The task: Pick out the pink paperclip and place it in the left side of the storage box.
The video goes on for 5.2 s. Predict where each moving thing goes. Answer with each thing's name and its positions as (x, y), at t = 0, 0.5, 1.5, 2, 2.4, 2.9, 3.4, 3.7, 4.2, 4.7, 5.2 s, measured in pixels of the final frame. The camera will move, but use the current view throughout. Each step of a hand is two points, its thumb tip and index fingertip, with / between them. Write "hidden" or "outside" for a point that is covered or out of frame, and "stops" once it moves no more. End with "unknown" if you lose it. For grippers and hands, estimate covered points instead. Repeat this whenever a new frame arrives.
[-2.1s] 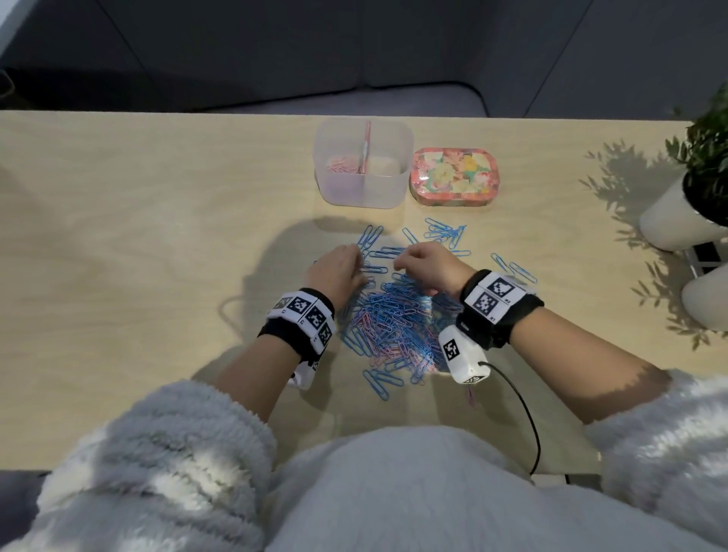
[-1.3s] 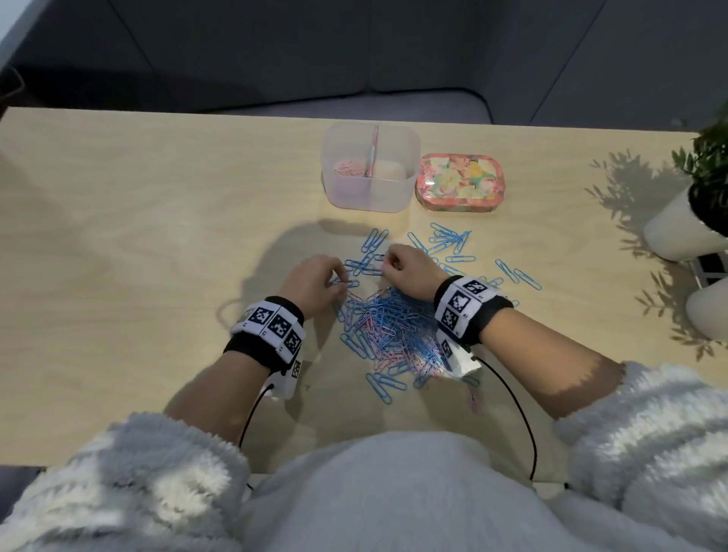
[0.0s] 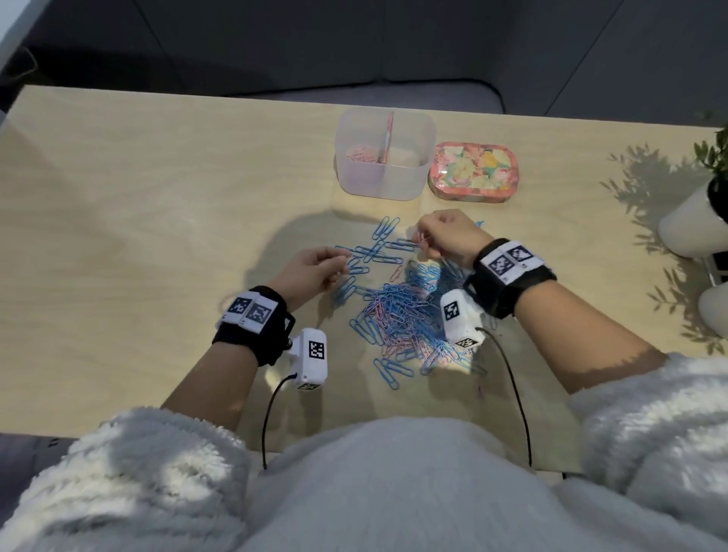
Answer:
pink paperclip: (420, 239) (426, 256) (433, 271) (447, 263) (435, 247) hidden hidden hidden hidden hidden hidden
left hand: (343, 260)/(350, 261) (391, 255)/(388, 261) (358, 153)/(360, 156) (371, 133)/(372, 132) (436, 250)/(424, 250) (366, 146)/(374, 146) (343, 199)/(354, 186) (347, 268)/(353, 265) (367, 312)/(359, 304) (365, 300)/(364, 293) (387, 301)/(377, 298)
right hand: (420, 228)/(419, 239) (422, 254)/(439, 262) (430, 278)/(437, 280) (446, 264)/(458, 270) (431, 248)/(432, 256) (445, 213)/(445, 225) (372, 114)/(365, 112) (378, 116)/(361, 122) (370, 318)/(383, 298) (406, 287)/(407, 289) (449, 274)/(451, 269)

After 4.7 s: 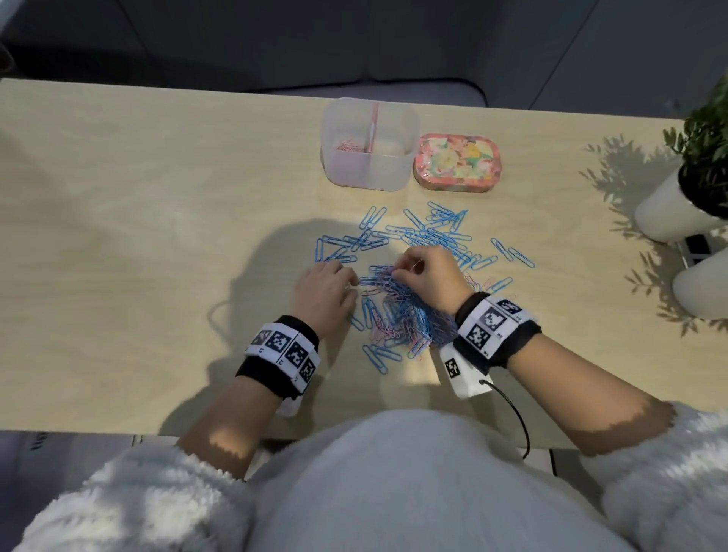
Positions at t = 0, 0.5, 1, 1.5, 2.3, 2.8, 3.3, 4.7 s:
small bunch of pink paperclips: hidden (432, 270) (429, 265) (427, 260) hidden hidden hidden (368, 131)
pink paperclip: hidden hidden hidden hidden hidden hidden (354, 286) (331, 265)
left hand: (354, 288)/(352, 282) (375, 288)/(365, 286) (366, 285)/(362, 282) (378, 308)/(374, 305) (374, 307)/(365, 299) (365, 301)/(360, 295) (347, 279)/(359, 291) (335, 268)/(341, 268)
right hand: (393, 274)/(394, 275) (435, 260)/(436, 254) (401, 292)/(397, 289) (424, 259)/(429, 269) (401, 311)/(414, 305) (386, 306)/(383, 303) (390, 308)/(398, 302) (359, 108)/(360, 107)

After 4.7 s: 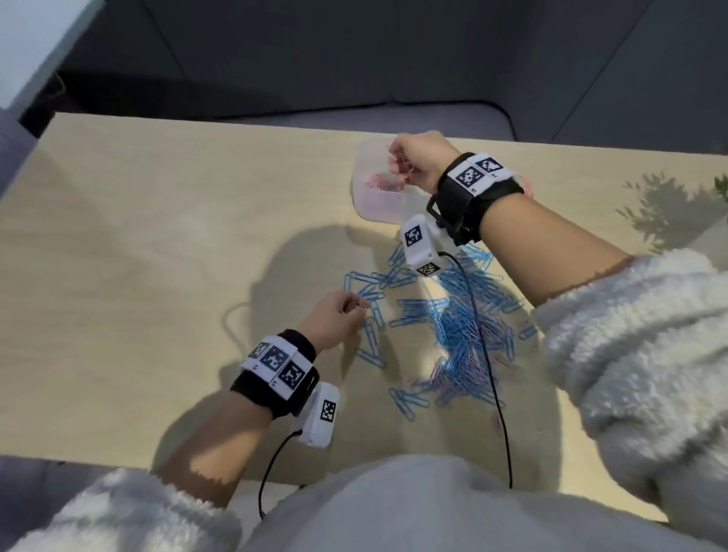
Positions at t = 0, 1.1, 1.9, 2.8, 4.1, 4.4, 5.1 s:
left hand: (363, 307)/(369, 307) (419, 267)/(428, 268) (412, 309)/(407, 301) (414, 308)/(407, 302) (416, 325)/(410, 323) (401, 309)/(402, 309) (410, 327)/(407, 332)
right hand: (393, 151)/(395, 151) (476, 321)/(458, 316) (443, 301)/(435, 300) (439, 310)/(432, 309) (464, 314)/(471, 316) (454, 332)/(454, 324) (435, 352)/(439, 348)

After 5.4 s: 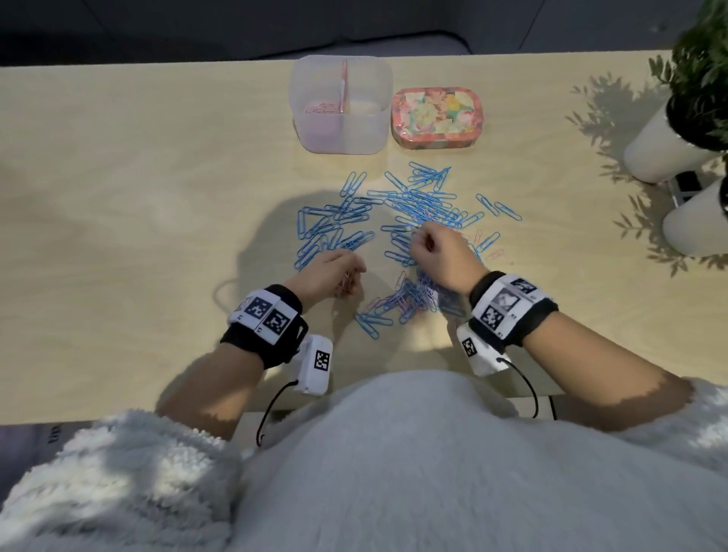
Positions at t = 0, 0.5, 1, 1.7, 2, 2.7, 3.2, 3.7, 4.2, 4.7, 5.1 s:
pink paperclip: hidden (561, 320) (561, 320) (561, 320) (561, 320) (561, 320) (558, 319) (555, 318) (552, 316) (470, 274) hidden
left hand: (359, 262)/(363, 272) (369, 302)/(366, 296) (367, 261)/(375, 267) (379, 285)/(374, 282) (382, 273)/(384, 269) (394, 308)/(392, 305) (389, 275)/(395, 271) (466, 329)/(466, 316) (461, 319)/(457, 319) (419, 261)/(409, 271) (415, 289)/(409, 283)
right hand: (415, 247)/(418, 253) (398, 296)/(394, 289) (401, 276)/(395, 272) (404, 297)/(405, 289) (425, 263)/(430, 266) (417, 295)/(422, 293) (448, 267)/(447, 269) (563, 279)/(563, 292) (552, 324)/(566, 330) (472, 278)/(473, 290) (451, 312)/(455, 308)

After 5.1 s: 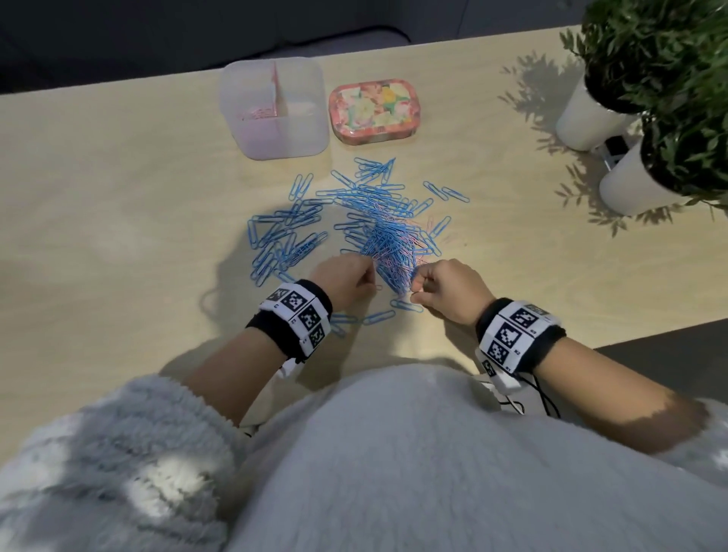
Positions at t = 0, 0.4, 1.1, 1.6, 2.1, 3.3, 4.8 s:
small bunch of pink paperclips: hidden hidden hidden hidden hidden (423, 254) (420, 271)
left hand: (375, 282)/(369, 278) (353, 284)/(349, 282) (241, 91)/(242, 104) (260, 180)/(271, 173) (304, 270)/(313, 272) (385, 252)/(380, 244) (367, 262)/(368, 261)
right hand: (413, 300)/(415, 295) (392, 296)/(391, 291) (401, 295)/(408, 294) (293, 94)/(282, 101) (268, 54)/(261, 64) (433, 258)/(425, 262) (426, 267)/(431, 270)

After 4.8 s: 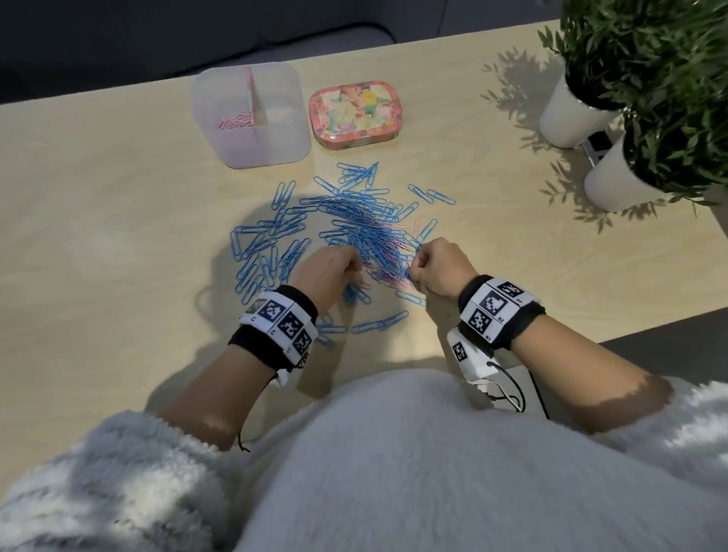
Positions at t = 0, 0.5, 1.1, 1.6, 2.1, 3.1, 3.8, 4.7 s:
small bunch of pink paperclips: (408, 277) (446, 245) (431, 248) (418, 251) (427, 266) hidden hidden (420, 251)
left hand: (354, 270)/(355, 269) (370, 258)/(381, 263) (368, 256)/(368, 256) (362, 270)/(364, 264) (369, 278)/(369, 271) (332, 269)/(342, 269) (328, 291)/(322, 290) (368, 269)/(367, 264)
right hand: (414, 272)/(419, 275) (454, 252)/(450, 242) (399, 281)/(407, 281) (428, 258)/(430, 257) (422, 264)/(438, 276) (382, 303)/(386, 298) (388, 283)/(393, 280) (427, 260)/(424, 262)

